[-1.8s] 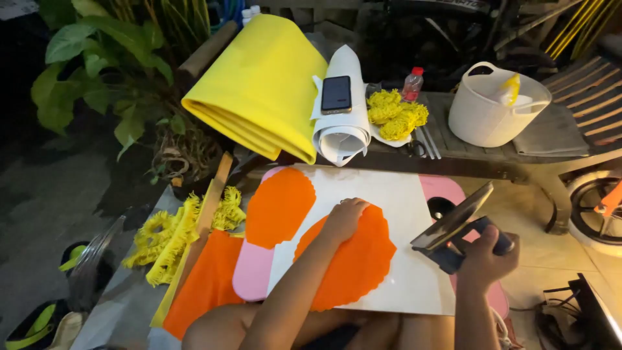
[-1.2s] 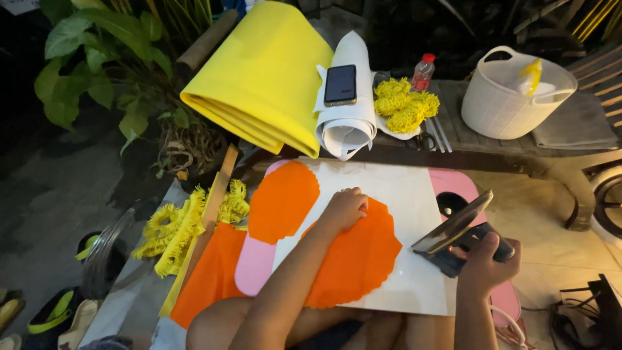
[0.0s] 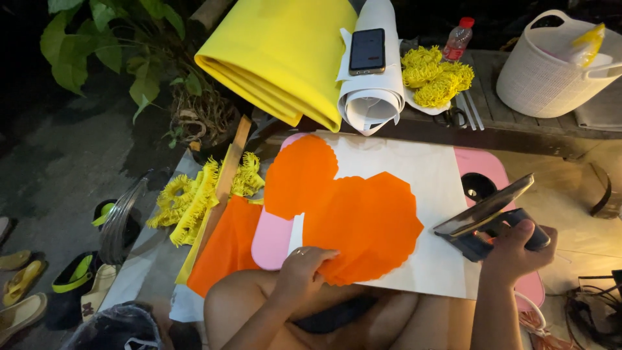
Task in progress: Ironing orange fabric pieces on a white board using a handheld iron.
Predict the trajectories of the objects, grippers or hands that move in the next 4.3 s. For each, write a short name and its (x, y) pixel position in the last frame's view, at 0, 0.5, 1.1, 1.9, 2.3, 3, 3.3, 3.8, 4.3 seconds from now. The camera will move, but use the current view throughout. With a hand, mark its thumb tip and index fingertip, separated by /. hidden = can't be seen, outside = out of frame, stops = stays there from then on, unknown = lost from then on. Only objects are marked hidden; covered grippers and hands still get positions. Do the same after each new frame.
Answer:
handheld iron: (489, 220) (485, 217) (395, 207) (369, 205) (375, 192) (362, 225) (371, 203) (380, 197) (444, 179)
orange scalloped fabric petal: (348, 226) (359, 228) (355, 247) (351, 247) (350, 244) (351, 255) (351, 246) (351, 242) (351, 209)
left hand: (322, 271)/(335, 254) (361, 277)/(361, 249) (339, 296)/(349, 279) (340, 294)/(344, 281) (339, 294)/(342, 284) (345, 294)/(346, 284) (346, 292)/(347, 283) (339, 293)/(344, 284) (313, 211)/(313, 205)
right hand: (532, 223)/(527, 231) (525, 218)/(520, 228) (390, 203)/(423, 199) (340, 192)/(367, 184) (346, 174)/(374, 169) (333, 215)/(360, 209) (341, 191)/(369, 184) (351, 178)/(379, 173) (447, 149)/(469, 158)

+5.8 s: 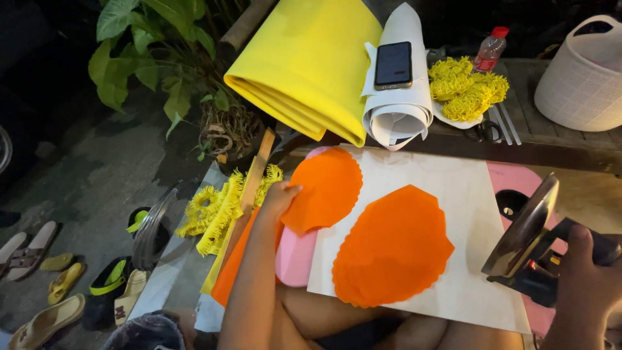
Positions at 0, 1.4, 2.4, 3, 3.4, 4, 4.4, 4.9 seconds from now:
handheld iron: (537, 243) (518, 245) (521, 248) (523, 250) (527, 250) (518, 254) stops
orange scalloped fabric petal: (392, 247) (392, 247) (392, 247) (392, 247) (392, 247) (392, 247) (400, 245) (403, 264)
left hand: (298, 190)/(297, 190) (324, 205)/(298, 183) (308, 190)/(291, 181) (307, 190)/(302, 185) (311, 187)/(297, 176) (408, 216)/(394, 193) (408, 199)/(405, 192) (362, 251)/(367, 244)
right hand: (583, 232)/(584, 242) (559, 241)/(562, 254) (562, 242)/(566, 258) (567, 246)/(569, 261) (568, 249)/(568, 255) (556, 249)/(560, 261) stops

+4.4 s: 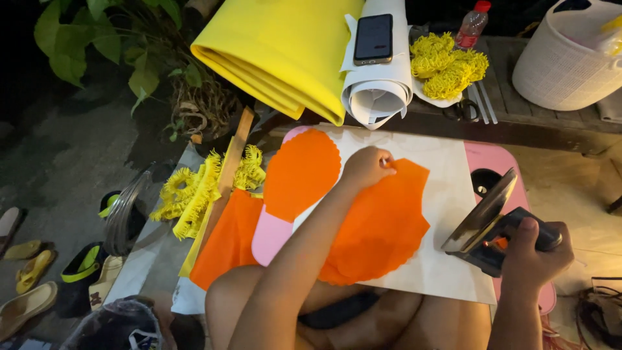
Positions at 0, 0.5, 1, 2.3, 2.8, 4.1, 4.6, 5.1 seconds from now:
handheld iron: (494, 226) (496, 224) (497, 224) (475, 212) (363, 232) (395, 186) (363, 214) (356, 221)
orange scalloped fabric petal: (381, 216) (381, 223) (359, 245) (364, 243) (353, 248) (352, 239) (348, 253) (348, 256)
left hand: (391, 174)/(388, 166) (343, 224)/(348, 217) (318, 281)/(330, 274) (334, 285)/(346, 271) (343, 283)/(346, 273) (342, 289)/(346, 280) (339, 292)/(346, 283) (338, 295)/(344, 282)
right hand: (531, 222)/(532, 234) (531, 222)/(533, 234) (534, 222)/(534, 235) (491, 212)/(508, 214) (330, 224)/(357, 215) (367, 165)/(397, 163) (331, 206)/(358, 186) (324, 206)/(352, 200)

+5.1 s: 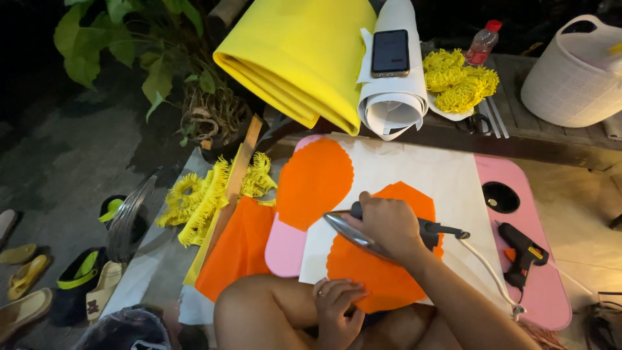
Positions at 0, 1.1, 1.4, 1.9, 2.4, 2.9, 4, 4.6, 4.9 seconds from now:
handheld iron: (379, 231) (397, 201) (385, 245) (391, 224) (408, 203) (379, 245) (405, 201) (532, 203) (538, 213)
orange scalloped fabric petal: (377, 267) (381, 258) (381, 276) (379, 261) (382, 255) (379, 275) (382, 251) (393, 213) (388, 175)
left hand: (360, 306)/(366, 294) (359, 309)/(364, 291) (361, 308)/(365, 291) (361, 306)/(365, 293) (361, 307)/(365, 294) (361, 304)/(365, 294) (363, 304)/(363, 292) (355, 210)/(346, 204) (399, 194)/(393, 186)
right hand: (346, 215)/(374, 210) (369, 186)/(395, 179) (351, 240)/(380, 230) (358, 211)/(390, 206) (381, 183)/(411, 179) (343, 239)/(371, 226) (377, 179)/(405, 175) (543, 159)/(569, 180) (559, 179)/(594, 199)

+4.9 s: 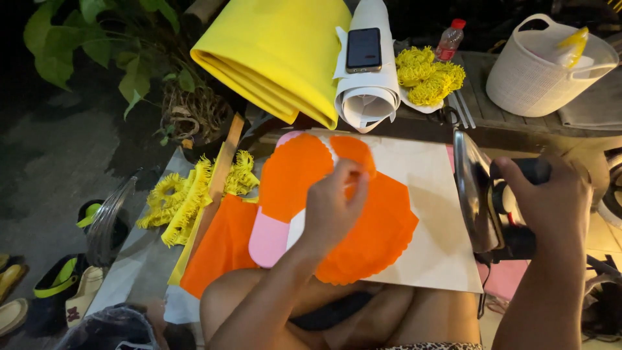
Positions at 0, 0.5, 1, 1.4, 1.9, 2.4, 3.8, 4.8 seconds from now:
handheld iron: (489, 194) (457, 207) (406, 211) (356, 230) (367, 207) (371, 203) (370, 210) (373, 208)
orange scalloped fabric petal: (355, 163) (371, 235) (355, 233) (352, 241) (353, 234) (353, 237) stops
left hand: (365, 180)/(359, 173) (352, 278)/(349, 275) (334, 276)/(338, 266) (339, 274)/(341, 266) (340, 273)/(340, 269) (339, 275)/(339, 272) (335, 283)/(335, 278) (339, 280)/(339, 275)
right hand: (504, 163)/(533, 180) (466, 180)/(489, 192) (396, 189)/(424, 195) (325, 218)/(352, 212) (339, 192)/(365, 188) (345, 180)/(357, 165) (370, 202)/(370, 187) (372, 200)/(374, 187)

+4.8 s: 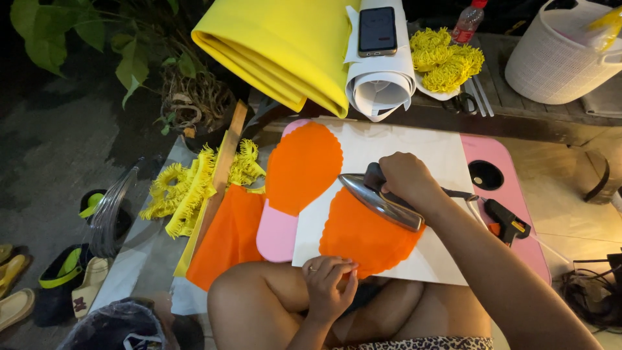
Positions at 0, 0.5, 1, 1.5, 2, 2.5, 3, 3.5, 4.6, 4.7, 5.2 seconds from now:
handheld iron: (388, 197) (387, 197) (388, 197) (389, 196) (374, 229) (396, 189) (396, 190) (383, 204) (383, 200) (387, 195) (400, 186)
orange scalloped fabric petal: (369, 233) (369, 233) (370, 233) (370, 233) (367, 213) (368, 227) (370, 229) (366, 232) (367, 232) stops
right hand: (387, 189)/(389, 176) (388, 188)/(390, 175) (387, 187)/(390, 171) (371, 180)/(388, 171) (347, 230)/(373, 219) (374, 175)/(404, 166) (377, 179)/(404, 172) (360, 194)/(386, 184) (364, 192)/(385, 186) (367, 185)/(390, 179) (381, 171)/(402, 166)

